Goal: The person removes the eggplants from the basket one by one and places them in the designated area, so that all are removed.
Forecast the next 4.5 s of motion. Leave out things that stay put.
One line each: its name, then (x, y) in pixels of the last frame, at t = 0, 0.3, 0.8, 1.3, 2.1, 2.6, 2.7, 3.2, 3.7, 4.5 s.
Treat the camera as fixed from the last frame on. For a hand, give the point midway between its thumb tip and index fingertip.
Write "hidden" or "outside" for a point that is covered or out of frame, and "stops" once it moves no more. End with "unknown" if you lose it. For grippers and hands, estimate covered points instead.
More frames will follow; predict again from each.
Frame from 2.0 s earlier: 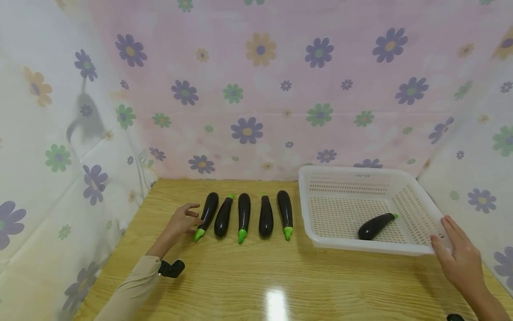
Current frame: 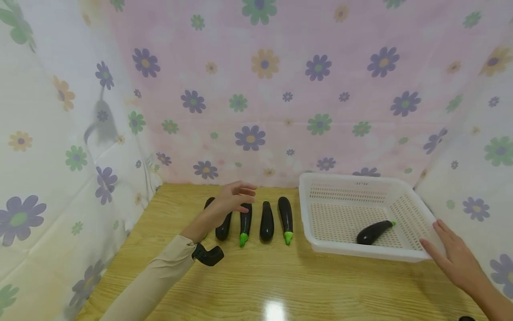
left hand: (260, 193) (279, 190) (301, 191) (315, 192) (343, 193) (361, 199) (363, 201) (375, 209) (379, 219) (379, 228)

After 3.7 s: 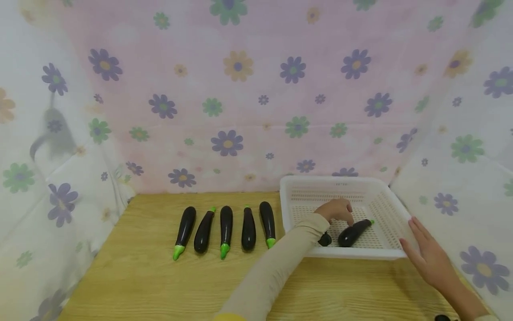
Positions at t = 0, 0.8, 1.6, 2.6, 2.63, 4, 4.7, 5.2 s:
dark purple eggplant with green stem: (354, 232) (347, 229) (337, 218) (321, 214) (321, 215) (294, 206) (277, 210) (259, 211)
left hand: (359, 219) (359, 228) (350, 216) (334, 214) (334, 214) (303, 205) (286, 207) (268, 207)

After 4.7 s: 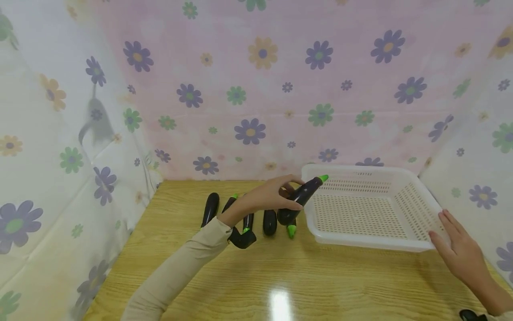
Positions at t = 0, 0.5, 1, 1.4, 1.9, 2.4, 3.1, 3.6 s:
dark purple eggplant with green stem: (301, 198) (282, 199) (263, 199) (245, 199) (222, 201) (206, 203) (196, 207) (193, 210)
left hand: (309, 196) (291, 195) (271, 195) (252, 195) (229, 196) (213, 198) (200, 201) (197, 205)

